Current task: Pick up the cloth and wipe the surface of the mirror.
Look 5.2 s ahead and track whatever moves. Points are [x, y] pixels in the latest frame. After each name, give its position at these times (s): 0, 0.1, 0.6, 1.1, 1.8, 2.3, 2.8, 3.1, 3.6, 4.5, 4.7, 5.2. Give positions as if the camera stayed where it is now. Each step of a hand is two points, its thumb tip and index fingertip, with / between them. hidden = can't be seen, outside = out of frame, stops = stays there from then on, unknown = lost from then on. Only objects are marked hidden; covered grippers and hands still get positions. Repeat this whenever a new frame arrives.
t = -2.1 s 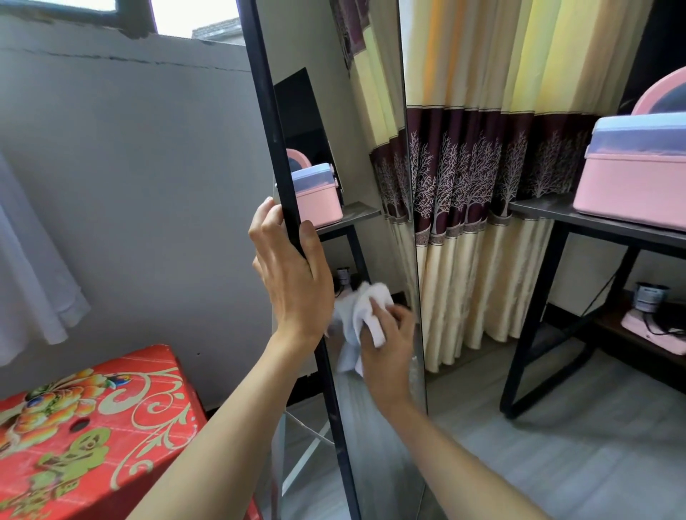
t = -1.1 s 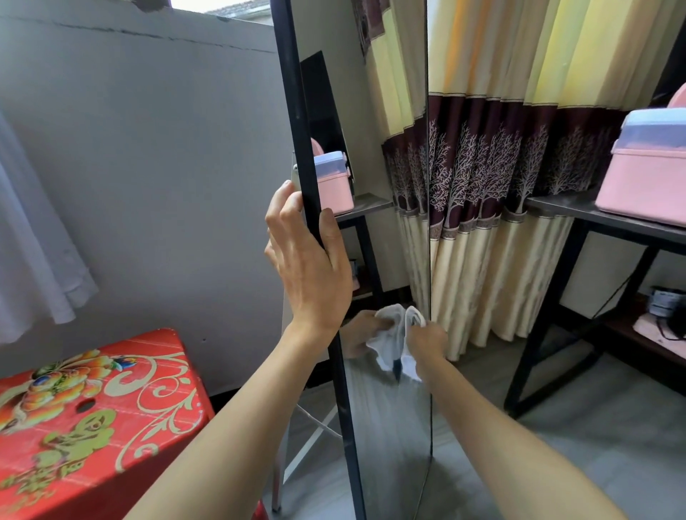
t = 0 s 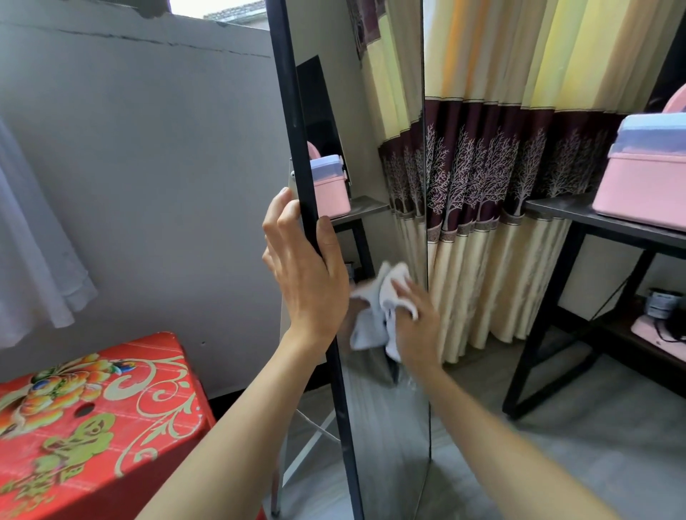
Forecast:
white cloth: [397, 300] [400, 350] [395, 334] [403, 179] [429, 244] [418, 172] [437, 292] [426, 252] [461, 338] [510, 389] [496, 385] [483, 346]
left hand: [321, 216]/[308, 202] [321, 216]/[310, 200] [322, 218]/[311, 203] [314, 178]/[289, 158] [422, 196]/[425, 140] [411, 226]/[412, 181] [411, 237]/[408, 203] [414, 238]/[408, 201] [431, 256]/[429, 223] [495, 350]/[489, 369] [498, 333]/[503, 353] [466, 265]/[466, 285]
right hand: [397, 303]/[396, 281] [403, 348]/[397, 327] [395, 329]/[383, 315] [411, 188]/[401, 162] [442, 239]/[432, 221] [422, 177]/[417, 157] [445, 280]/[439, 274] [430, 248]/[419, 238] [465, 311]/[462, 316] [540, 298]/[537, 323] [554, 323]/[551, 334] [499, 347]/[490, 356]

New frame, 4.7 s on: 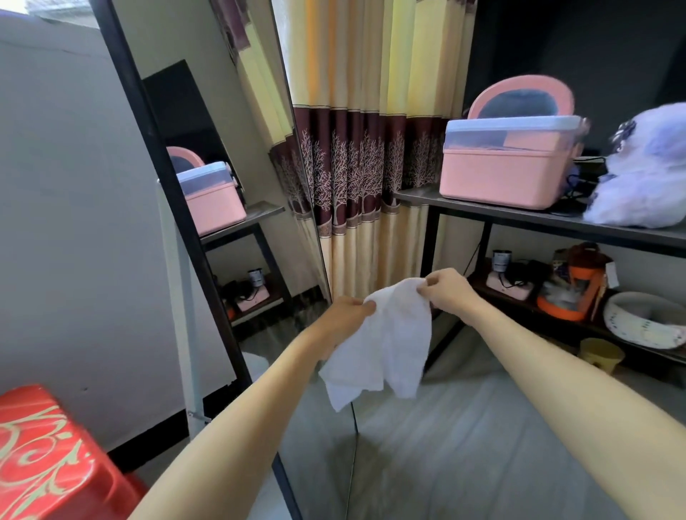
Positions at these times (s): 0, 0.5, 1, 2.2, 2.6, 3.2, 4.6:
white cloth: [382, 343] [367, 314] [401, 301] [250, 243] [269, 208] [292, 360] [294, 296]
left hand: [375, 300]/[381, 315] [343, 249]/[346, 266] [400, 291]/[391, 286] [188, 209]/[152, 157] [192, 218]/[160, 170] [232, 333]/[203, 296] [239, 371]/[241, 336]
right hand: [416, 284]/[416, 294] [379, 312]/[375, 321] [405, 264]/[398, 269] [261, 271]/[234, 238] [288, 229]/[259, 180] [310, 360]/[284, 344] [306, 304]/[291, 288]

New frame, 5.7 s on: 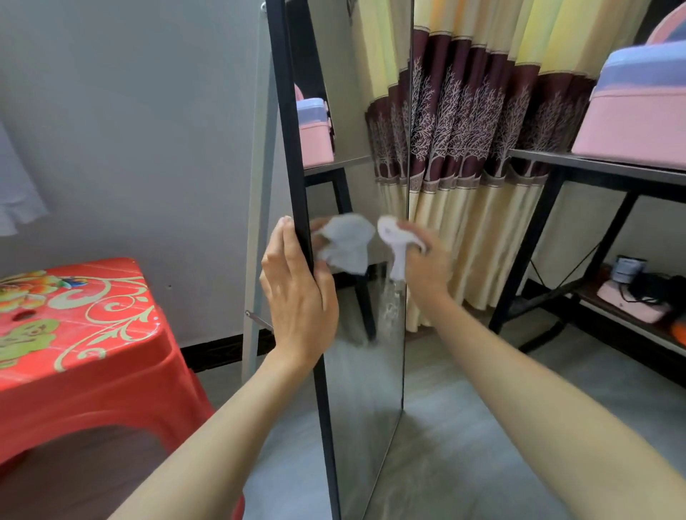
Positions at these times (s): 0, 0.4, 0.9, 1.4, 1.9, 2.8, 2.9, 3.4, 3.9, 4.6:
white cloth: [397, 240] [387, 340] [388, 245] [411, 265] [406, 348] [410, 262] [403, 253] [408, 276] [412, 350] [414, 164]
left hand: [315, 258]/[288, 219] [334, 272]/[304, 222] [357, 295]/[359, 246] [396, 335]/[397, 292] [393, 350]/[387, 325] [397, 335]/[388, 324] [396, 337]/[388, 324] [396, 337]/[388, 324] [397, 325]/[390, 311] [404, 286]/[400, 264]
right hand: [408, 247]/[394, 224] [387, 340]/[380, 332] [387, 252]/[379, 241] [424, 261]/[418, 247] [411, 330]/[409, 327] [419, 253]/[416, 235] [406, 246]/[406, 227] [417, 255]/[410, 246] [413, 330]/[410, 333] [429, 166]/[421, 147]

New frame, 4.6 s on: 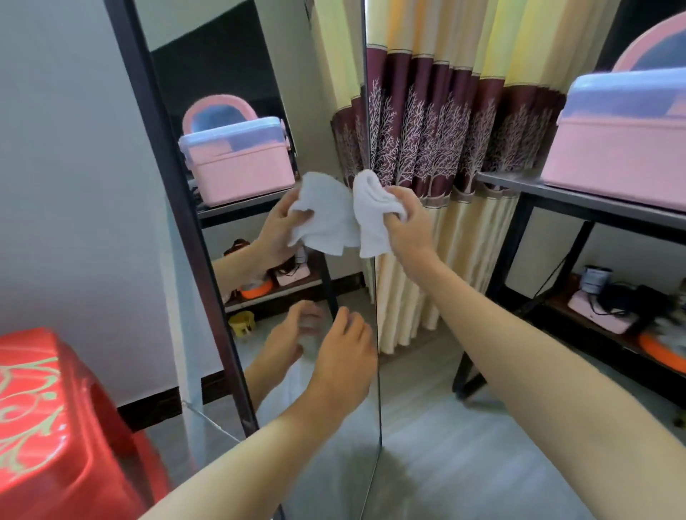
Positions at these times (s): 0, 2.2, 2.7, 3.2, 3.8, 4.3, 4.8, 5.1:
white cloth: [373, 211] [383, 360] [390, 424] [371, 468] [355, 482] [329, 419] [327, 398] [326, 491]
left hand: [368, 355]/[363, 325] [370, 435]/[361, 419] unknown
right hand: [390, 214]/[380, 192] [396, 362]/[386, 348] [401, 423]/[386, 410] [375, 464]/[361, 448] [366, 480]/[346, 466] [341, 442]/[322, 417] [342, 405]/[320, 383] [325, 499]/[306, 495]

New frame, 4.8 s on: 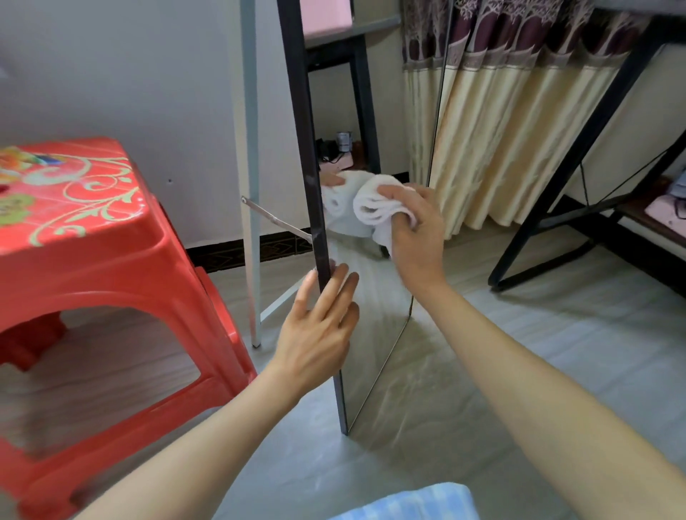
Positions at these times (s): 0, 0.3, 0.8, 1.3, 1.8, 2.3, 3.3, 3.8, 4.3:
white cloth: [382, 205] [370, 298] [348, 251] [358, 295] [371, 336] [393, 317] [374, 399] [404, 392] [412, 428]
left hand: [334, 317]/[339, 307] [320, 313]/[335, 291] [305, 269]/[312, 250] [326, 303]/[338, 322] [329, 308]/[339, 334] [336, 326]/[331, 353] [340, 387]/[331, 388] [384, 383]/[381, 383] [395, 406]/[401, 403]
right hand: [396, 213]/[377, 190] [367, 304]/[351, 299] [349, 271]/[330, 255] [362, 313]/[348, 304] [382, 339]/[367, 332] [404, 322]/[389, 313] [384, 390]/[367, 384] [409, 380]/[409, 375] [412, 403]/[416, 403]

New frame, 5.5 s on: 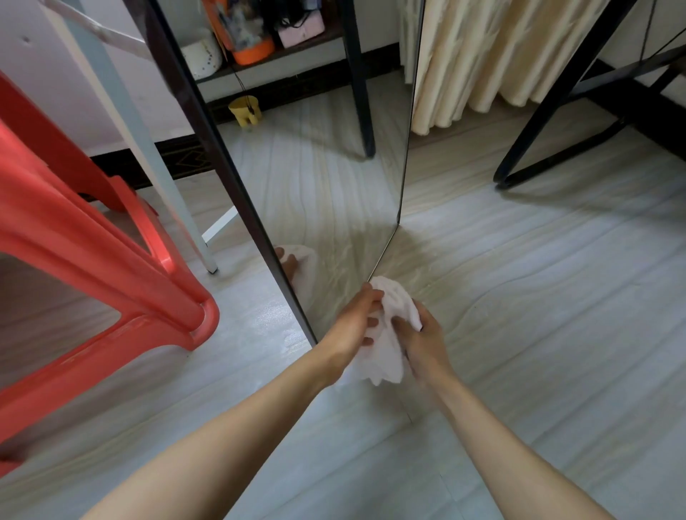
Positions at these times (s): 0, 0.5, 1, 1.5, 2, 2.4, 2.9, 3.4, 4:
white cloth: [388, 328] [379, 169] [397, 231] [395, 231] [402, 163] [405, 161] [398, 243] [403, 281] [397, 277]
left hand: [371, 283]/[391, 294] [361, 277]/[358, 258] [374, 290]/[375, 263] [381, 281]/[379, 264] [388, 258]/[383, 238] [383, 266]/[378, 246] [382, 267]/[377, 247] [379, 278]/[376, 259] [367, 300]/[362, 283]
right hand: [389, 318]/[384, 298] [382, 162]/[395, 128] [407, 209]/[410, 194] [407, 214]/[407, 194] [403, 152]/[402, 142] [410, 165]/[415, 138] [415, 210]/[416, 212] [397, 252]/[394, 256] [397, 248]/[391, 255]

